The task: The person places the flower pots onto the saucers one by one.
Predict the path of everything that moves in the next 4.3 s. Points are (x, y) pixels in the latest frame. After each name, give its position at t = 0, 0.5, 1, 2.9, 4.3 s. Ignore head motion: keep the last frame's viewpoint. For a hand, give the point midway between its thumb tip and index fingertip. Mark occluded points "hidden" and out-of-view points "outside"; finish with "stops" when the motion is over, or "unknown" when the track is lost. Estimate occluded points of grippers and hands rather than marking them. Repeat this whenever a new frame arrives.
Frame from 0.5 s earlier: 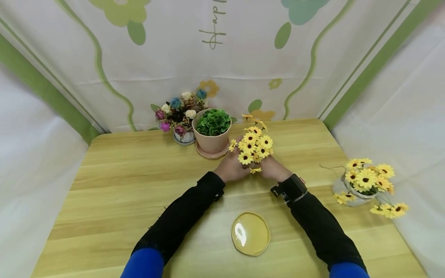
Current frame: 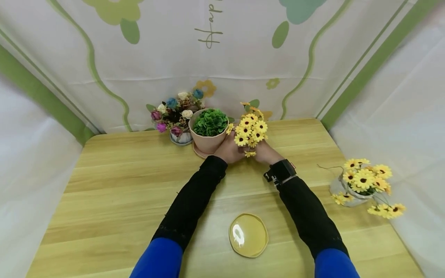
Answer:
yellow saucer: (248, 236) (248, 236) (248, 236) (249, 236) (227, 206)
left hand: (249, 140) (244, 137) (235, 159) (244, 237) (226, 206)

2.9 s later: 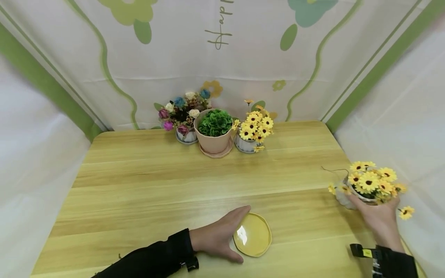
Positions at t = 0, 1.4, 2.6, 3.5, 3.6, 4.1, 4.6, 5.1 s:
white pot of yellow daisies: (366, 188) (363, 184) (361, 184) (339, 178) (336, 178) (323, 177) (308, 178) (291, 179)
yellow saucer: (252, 235) (231, 205) (206, 182) (206, 181) hidden hidden hidden hidden
left hand: (247, 235) (230, 205) (204, 181) (204, 181) unknown
right hand: (382, 194) (357, 177) (356, 178) (335, 174) (334, 174) (326, 176) (305, 181) (285, 176)

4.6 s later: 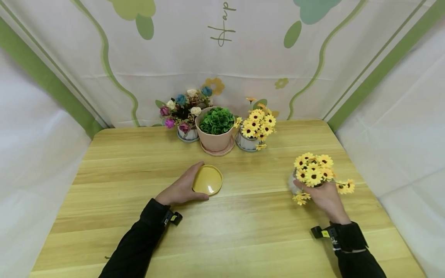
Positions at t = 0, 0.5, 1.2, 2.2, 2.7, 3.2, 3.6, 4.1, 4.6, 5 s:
white pot of yellow daisies: (310, 176) (294, 177) (269, 176) (241, 180) (235, 182) (236, 179) (230, 174) (213, 174) (207, 173) (203, 170)
right hand: (307, 179) (287, 175) (261, 177) (238, 183) (230, 185) (232, 180) (222, 179) (205, 179) (200, 179) (199, 175)

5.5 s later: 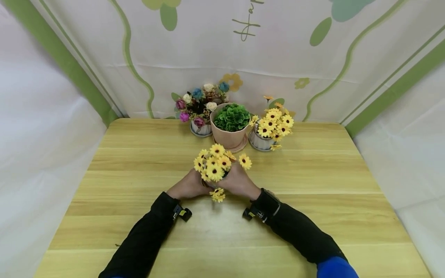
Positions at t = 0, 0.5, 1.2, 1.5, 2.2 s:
white pot of yellow daisies: (214, 168) (213, 169) (201, 165) (193, 161) (185, 146)
left hand: (217, 180) (217, 182) (208, 177) (200, 172) (186, 150)
right hand: (209, 173) (209, 174) (196, 172) (187, 166) (182, 152)

